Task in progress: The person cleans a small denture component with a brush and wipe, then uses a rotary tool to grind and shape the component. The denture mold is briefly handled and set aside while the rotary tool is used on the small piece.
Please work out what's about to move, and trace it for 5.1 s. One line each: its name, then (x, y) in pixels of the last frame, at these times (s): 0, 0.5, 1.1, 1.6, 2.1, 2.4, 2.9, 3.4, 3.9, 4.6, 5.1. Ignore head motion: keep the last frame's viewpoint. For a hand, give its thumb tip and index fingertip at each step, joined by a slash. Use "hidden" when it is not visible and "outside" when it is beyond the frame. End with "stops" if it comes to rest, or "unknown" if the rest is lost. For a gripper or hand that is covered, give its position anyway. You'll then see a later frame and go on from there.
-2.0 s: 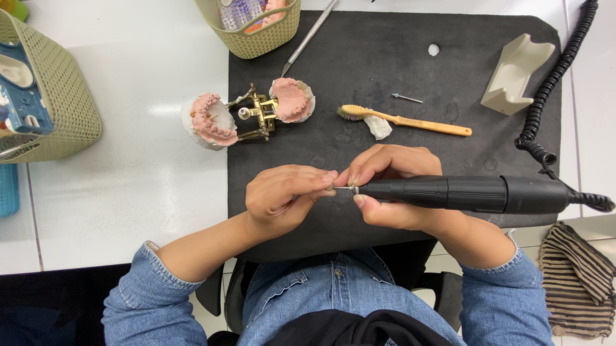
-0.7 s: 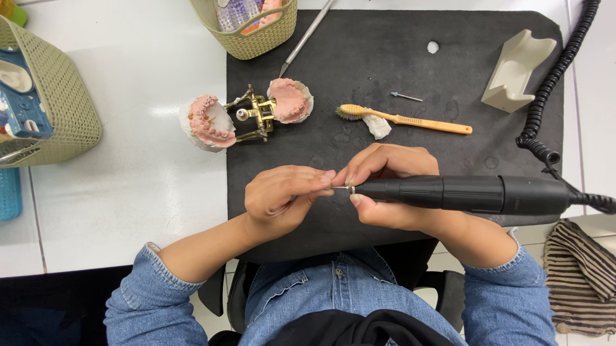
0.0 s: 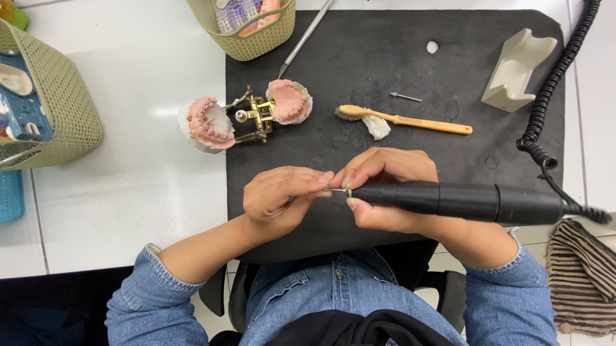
black rotary handpiece: (451, 199) (451, 198) (454, 176) (455, 183) (448, 174) (446, 172) (444, 177) (442, 182) stops
small denture piece: (326, 188) (325, 188) (326, 184) (324, 174) (325, 175) (326, 177) hidden hidden hidden hidden hidden
left hand: (323, 188)/(322, 181) (325, 188)/(322, 182) (326, 185)/(320, 178) (324, 177)/(320, 167) stops
right hand: (349, 202)/(354, 185) (350, 200)/(355, 183) (359, 192)/(361, 178) (357, 187)/(361, 171) (355, 183)/(356, 168) (353, 182)/(356, 169) (351, 183)/(354, 170) (348, 184)/(353, 171) stops

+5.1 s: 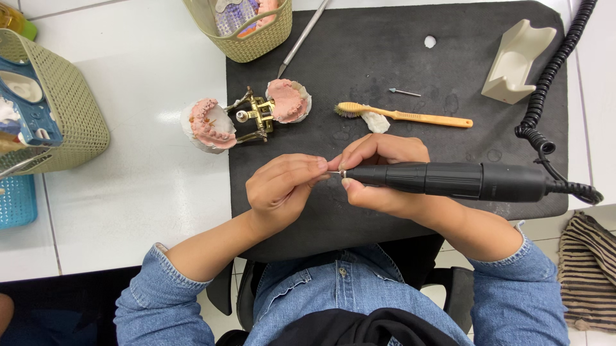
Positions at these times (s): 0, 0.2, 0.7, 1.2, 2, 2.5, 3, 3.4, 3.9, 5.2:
black rotary handpiece: (441, 179) (443, 180) outside outside outside (512, 161) (432, 168) (428, 166) (430, 167) (434, 172)
small denture piece: hidden hidden (318, 168) (329, 172) (327, 175) (318, 179) (324, 192) (323, 189) hidden hidden
left hand: (324, 174)/(322, 164) (325, 174)/(323, 166) (316, 167)/(319, 158) (328, 176)/(330, 163) (326, 179)/(328, 168) (314, 186)/(317, 170) (323, 198)/(322, 182) (321, 194)/(324, 178) (320, 195)/(325, 182) (323, 196)/(326, 186)
right hand: (347, 181)/(350, 166) (347, 182)/(351, 166) (559, 19)/(560, 41) outside outside (412, 185)/(414, 166) (362, 191)/(363, 176) (357, 189)/(359, 174) stops

